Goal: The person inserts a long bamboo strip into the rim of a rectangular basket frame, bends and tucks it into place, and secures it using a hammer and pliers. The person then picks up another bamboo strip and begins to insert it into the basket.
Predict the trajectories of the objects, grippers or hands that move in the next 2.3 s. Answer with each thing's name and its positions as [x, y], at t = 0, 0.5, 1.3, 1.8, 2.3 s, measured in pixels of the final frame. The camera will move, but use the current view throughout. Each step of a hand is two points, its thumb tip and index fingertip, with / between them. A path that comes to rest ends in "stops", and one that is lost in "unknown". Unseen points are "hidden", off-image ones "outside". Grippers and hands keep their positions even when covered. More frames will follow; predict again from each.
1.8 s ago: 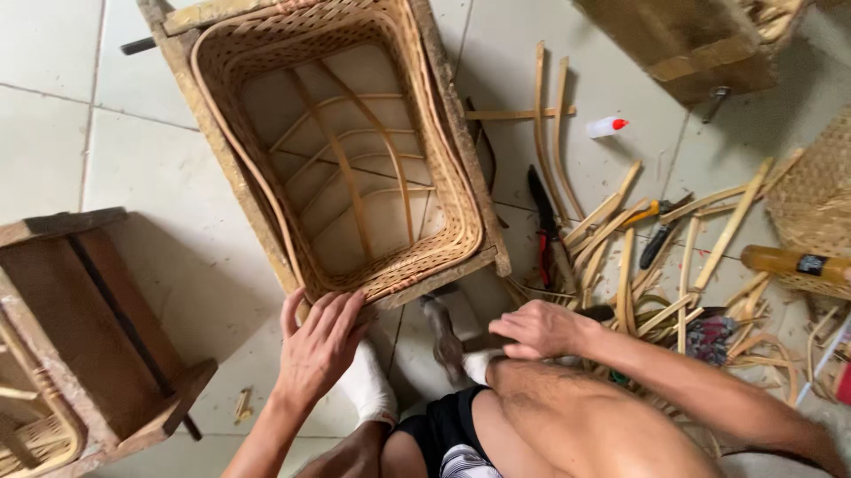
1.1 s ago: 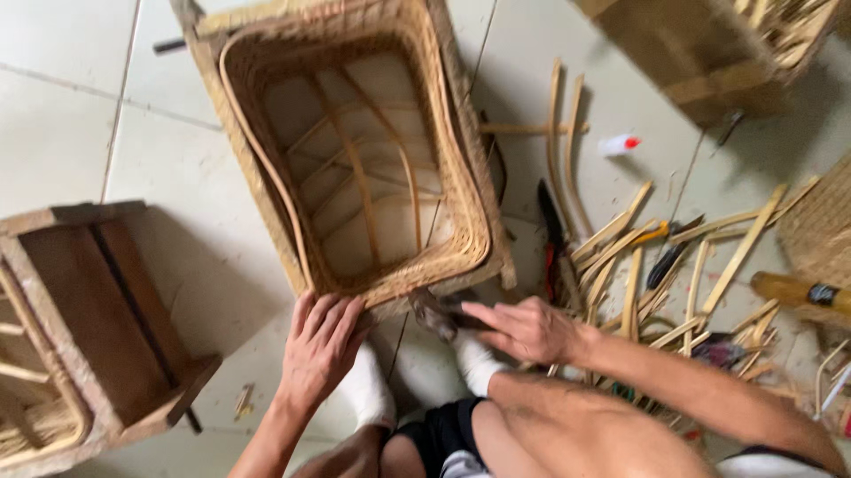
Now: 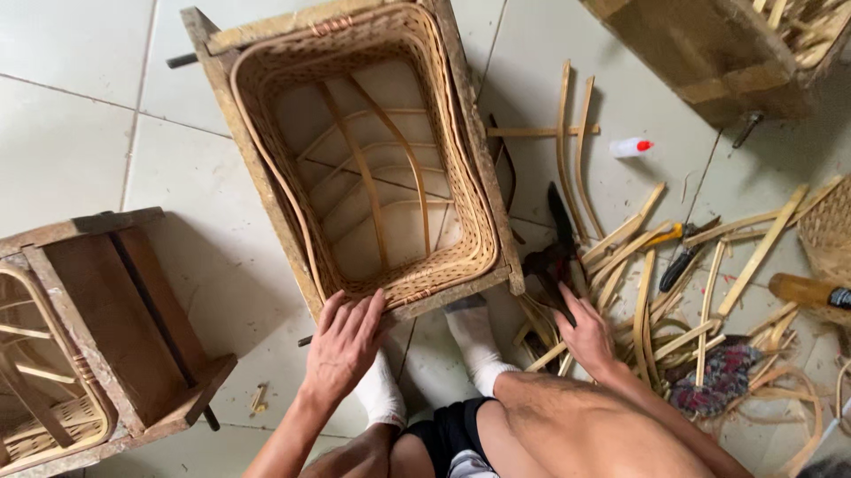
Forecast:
wooden-handled knife: [562, 223] [562, 223] [547, 295] [527, 285] [519, 289]
left hand: [385, 322]/[382, 282] [389, 321]/[398, 287] [415, 306]/[410, 266] [415, 305]/[410, 263] [407, 297]/[409, 257]
right hand: [559, 312]/[565, 284] [570, 265]/[573, 253] [532, 311]/[495, 284] [521, 301]/[465, 267] [517, 297]/[465, 268]

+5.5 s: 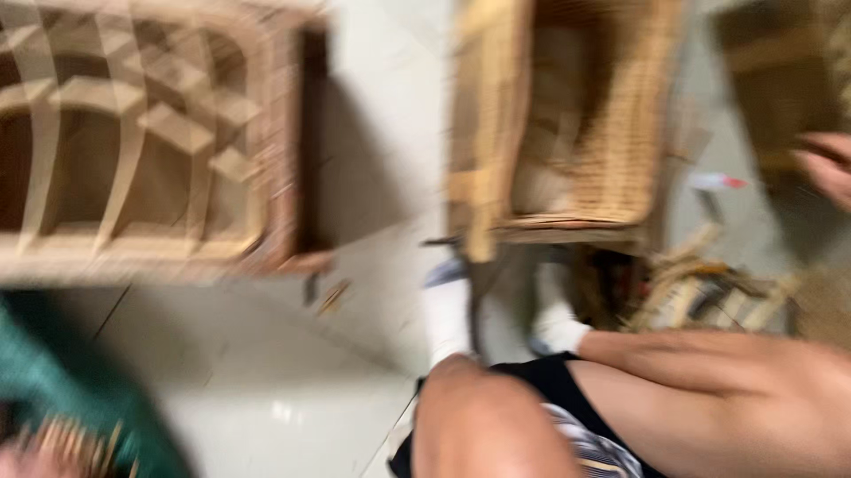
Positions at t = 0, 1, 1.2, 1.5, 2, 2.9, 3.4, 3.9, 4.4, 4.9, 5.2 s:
long bamboo strip: hidden hidden [581, 193] [637, 208] [778, 323] [702, 409] [593, 214] [560, 240] [554, 248] [534, 250] [543, 255]
left hand: [79, 365]/[66, 378] [475, 258]/[485, 277] [328, 261]/[354, 247] [346, 249]/[348, 230] outside [490, 184]/[458, 125] [550, 42]/outside [497, 94]/[514, 24] [481, 95]/[490, 24] [513, 244]/[482, 245] [547, 254]/[523, 252]

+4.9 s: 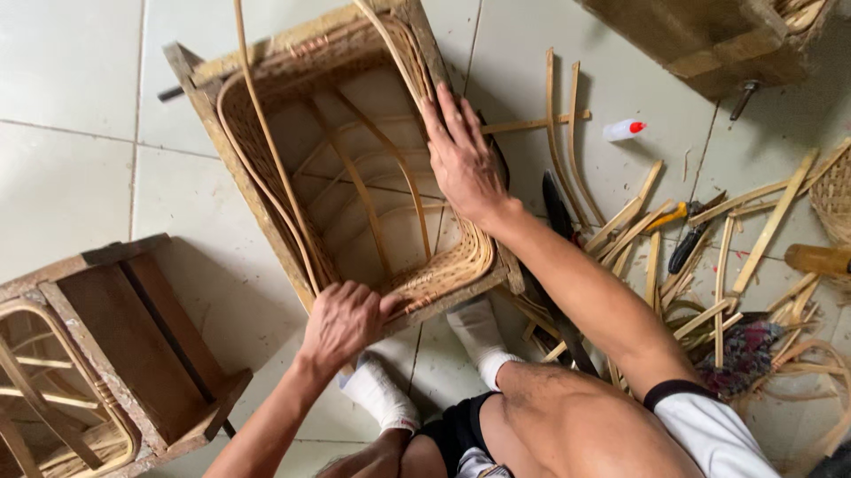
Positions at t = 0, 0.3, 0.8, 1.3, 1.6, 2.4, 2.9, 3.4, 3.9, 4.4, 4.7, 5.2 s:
long bamboo strip: [415, 300] [421, 305] [422, 323] [426, 325] [429, 329] [430, 333] [430, 331] [430, 336] [429, 332] [428, 340] [429, 340] [435, 334]
short curved bamboo strip: [552, 135] [552, 135] [552, 135] [552, 135] [552, 135] [552, 135] [552, 135] [552, 135] [552, 135] [549, 124] [629, 84] [466, 169]
left hand: [394, 301]/[368, 312] [429, 299]/[416, 299] [489, 304]/[484, 300] [351, 128]/[366, 86] [341, 77]/[332, 71] [344, 117]/[349, 108] [371, 100]/[342, 36] [374, 96]/[340, 67] [376, 104]/[342, 68] [372, 104]/[332, 85] [375, 109]/[334, 86] [382, 94]/[339, 67]
right hand: [434, 146]/[426, 102] [433, 153]/[427, 112] [443, 177]/[436, 138] [451, 189]/[440, 149] [439, 188]/[438, 145] [420, 122]/[449, 81] [420, 119]/[456, 75] [411, 102]/[433, 56] [408, 112]/[448, 48] [530, 102]/[544, 103] [621, 9]/outside [428, 100]/[421, 71]

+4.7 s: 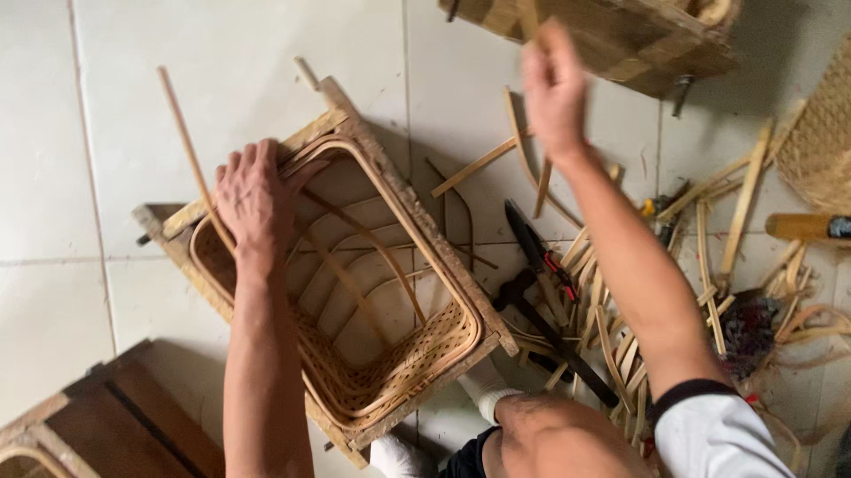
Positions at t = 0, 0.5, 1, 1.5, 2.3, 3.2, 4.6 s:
long bamboo strip: [416, 385] [421, 379] [422, 374] [421, 372] [414, 359] stops
short curved bamboo strip: [549, 113] [413, 221] [413, 231] [414, 236] [402, 238] stops
left hand: [321, 171]/[277, 159] [325, 156]/[278, 141] [268, 150]/[271, 110] [265, 144]/[276, 115] [232, 255]/[198, 199] [232, 245]/[188, 215] [217, 223]/[194, 235]
right hand: [528, 43]/[538, 10] [363, 162]/[351, 135] [365, 177]/[357, 146] [351, 181]/[346, 151] [361, 406]/[367, 397] unknown

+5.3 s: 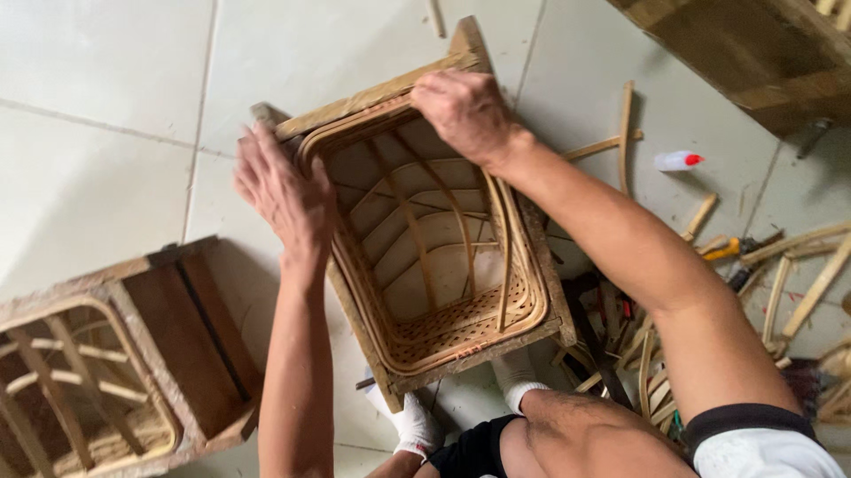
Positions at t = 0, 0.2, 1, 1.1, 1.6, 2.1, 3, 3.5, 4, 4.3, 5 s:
long bamboo strip: [468, 345] [468, 347] [456, 369] [454, 372] [468, 362] [458, 368] [470, 354] [470, 347] [469, 351] stops
red and black pliers: [623, 290] [623, 290] [623, 290] [623, 290] [612, 279] [634, 261] stops
yellow and black pruning shears: [743, 250] [743, 250] [743, 250] [743, 250] [743, 250] [757, 269] [725, 275] [751, 240] [432, 199] [427, 184] [422, 174]
left hand: [323, 153]/[277, 125] [353, 125]/[381, 94] [344, 141]/[357, 144] [338, 144]/[350, 153] [356, 128]/[366, 131] [341, 143]/[354, 148] [360, 127]/[372, 126] [373, 116]/[380, 108] [376, 122]/[383, 111] [375, 127]/[385, 114] [371, 137]/[386, 112]
right hand: [405, 76]/[414, 92] [402, 82]/[408, 91] [682, 221]/[680, 218] [660, 266]/[658, 264] [596, 306]/[625, 273] [744, 278]/[760, 278] [700, 268]/[739, 284] [710, 278]/[696, 243] [422, 233]/[426, 237] [420, 224]/[439, 227] [419, 210]/[427, 203]

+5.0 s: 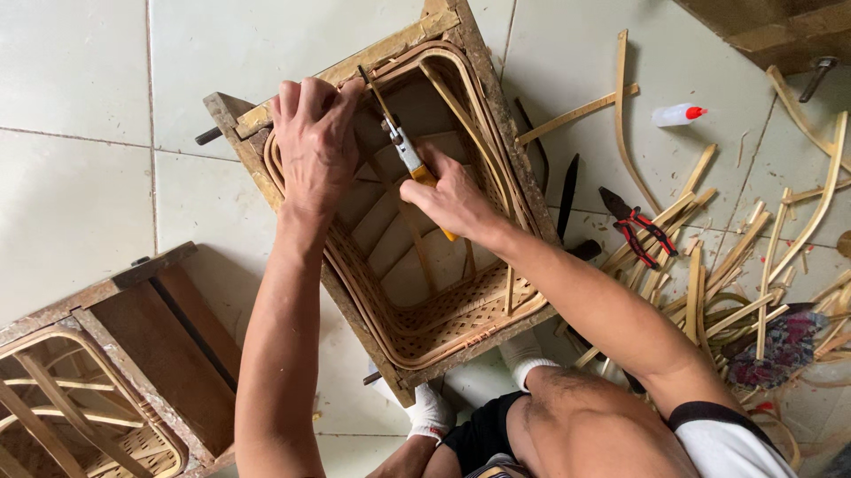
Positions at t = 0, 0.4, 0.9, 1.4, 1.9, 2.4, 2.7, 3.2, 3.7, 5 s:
short curved bamboo strip: [495, 179] [495, 179] [495, 179] [495, 179] [494, 179] [483, 175] [633, 182] [581, 137] stops
yellow and black pruning shears: [406, 150] [403, 145] [681, 176] [681, 190] stops
left hand: [345, 112]/[359, 82] [348, 101]/[358, 85] [333, 112]/[365, 75] [358, 90]/[361, 71] [359, 89]/[363, 71] [356, 94]/[364, 67] [354, 97]/[363, 70] [357, 104]/[366, 79] [385, 122]/[373, 106] [378, 133]/[379, 114]
right hand: [405, 189]/[414, 180] [399, 186]/[421, 196] [650, 195]/[689, 161] [632, 182]/[673, 138] [428, 91]/[427, 49] [403, 100]/[387, 59] [538, 109]/[534, 77] [369, 52]/[393, 70] [368, 64]/[382, 83] [381, 84]/[408, 104]

